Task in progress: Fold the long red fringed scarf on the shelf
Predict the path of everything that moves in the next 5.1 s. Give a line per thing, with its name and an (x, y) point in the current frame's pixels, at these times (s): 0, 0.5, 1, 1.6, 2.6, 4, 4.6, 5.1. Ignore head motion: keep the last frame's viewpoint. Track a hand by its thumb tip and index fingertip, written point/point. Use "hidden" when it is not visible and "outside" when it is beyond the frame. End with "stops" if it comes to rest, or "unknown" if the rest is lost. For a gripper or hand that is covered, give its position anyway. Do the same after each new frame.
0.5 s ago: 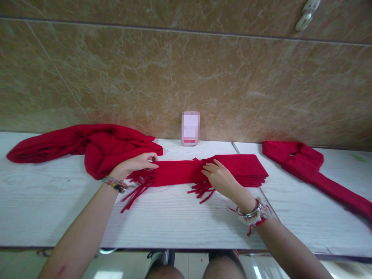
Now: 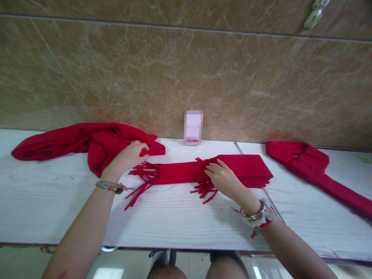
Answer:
red fringed scarf: (199, 172) (198, 172) (195, 170) (199, 167) (229, 159) (243, 172) (238, 171) (230, 162)
left hand: (148, 157)/(149, 154) (143, 169)/(147, 168) (175, 171)/(177, 163) (187, 165)/(189, 164) (228, 119)/(228, 122) (247, 168)/(255, 159) (232, 163)/(243, 159) (191, 143)/(200, 139)
right hand: (210, 174)/(205, 175) (209, 173)/(203, 172) (198, 181)/(192, 178) (192, 177)/(189, 176) (245, 132)/(229, 131) (277, 166)/(269, 159) (268, 169)/(260, 157) (256, 168)/(254, 150)

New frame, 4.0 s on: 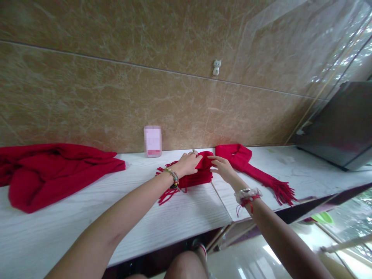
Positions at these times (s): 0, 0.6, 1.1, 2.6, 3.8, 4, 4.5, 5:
red fringed scarf: (193, 172) (189, 173) (182, 166) (175, 174) (159, 178) stops
left hand: (196, 169)/(201, 160) (184, 166)/(193, 162) (148, 154)/(156, 150) (161, 169)/(161, 172) (137, 193)/(146, 181) (131, 187)/(144, 181) (120, 178)/(135, 176) (125, 194)/(139, 185)
right hand: (212, 162)/(208, 159) (209, 166)/(204, 158) (201, 167)/(200, 154) (197, 172)/(191, 167) (165, 180)/(156, 179) (166, 179)/(158, 176) (164, 179)/(153, 178) (164, 185)/(152, 184)

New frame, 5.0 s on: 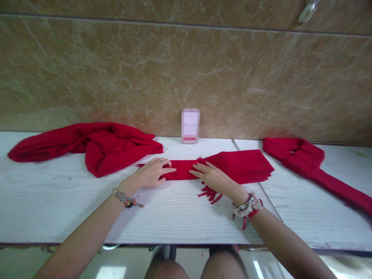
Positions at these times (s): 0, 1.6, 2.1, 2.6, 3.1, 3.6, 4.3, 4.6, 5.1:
red fringed scarf: (198, 169) (203, 168) (235, 157) (245, 163) (243, 166) stops
left hand: (164, 178)/(176, 171) (170, 157)/(170, 156) (233, 100)/(232, 102) (237, 172)/(233, 149) (235, 172)/(234, 157) (232, 175)/(233, 160) (229, 169)/(231, 167) (230, 169)/(233, 168) (228, 168)/(234, 164)
right hand: (201, 176)/(189, 172) (167, 170)/(165, 170) (255, 126)/(261, 126) (286, 146)/(294, 149) unknown

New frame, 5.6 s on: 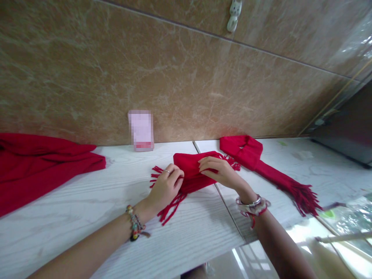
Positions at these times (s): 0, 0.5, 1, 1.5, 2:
right hand: (201, 171)/(199, 175) (201, 176)/(198, 179) (202, 174)/(199, 175) (212, 168)/(208, 171) (214, 167)/(209, 169)

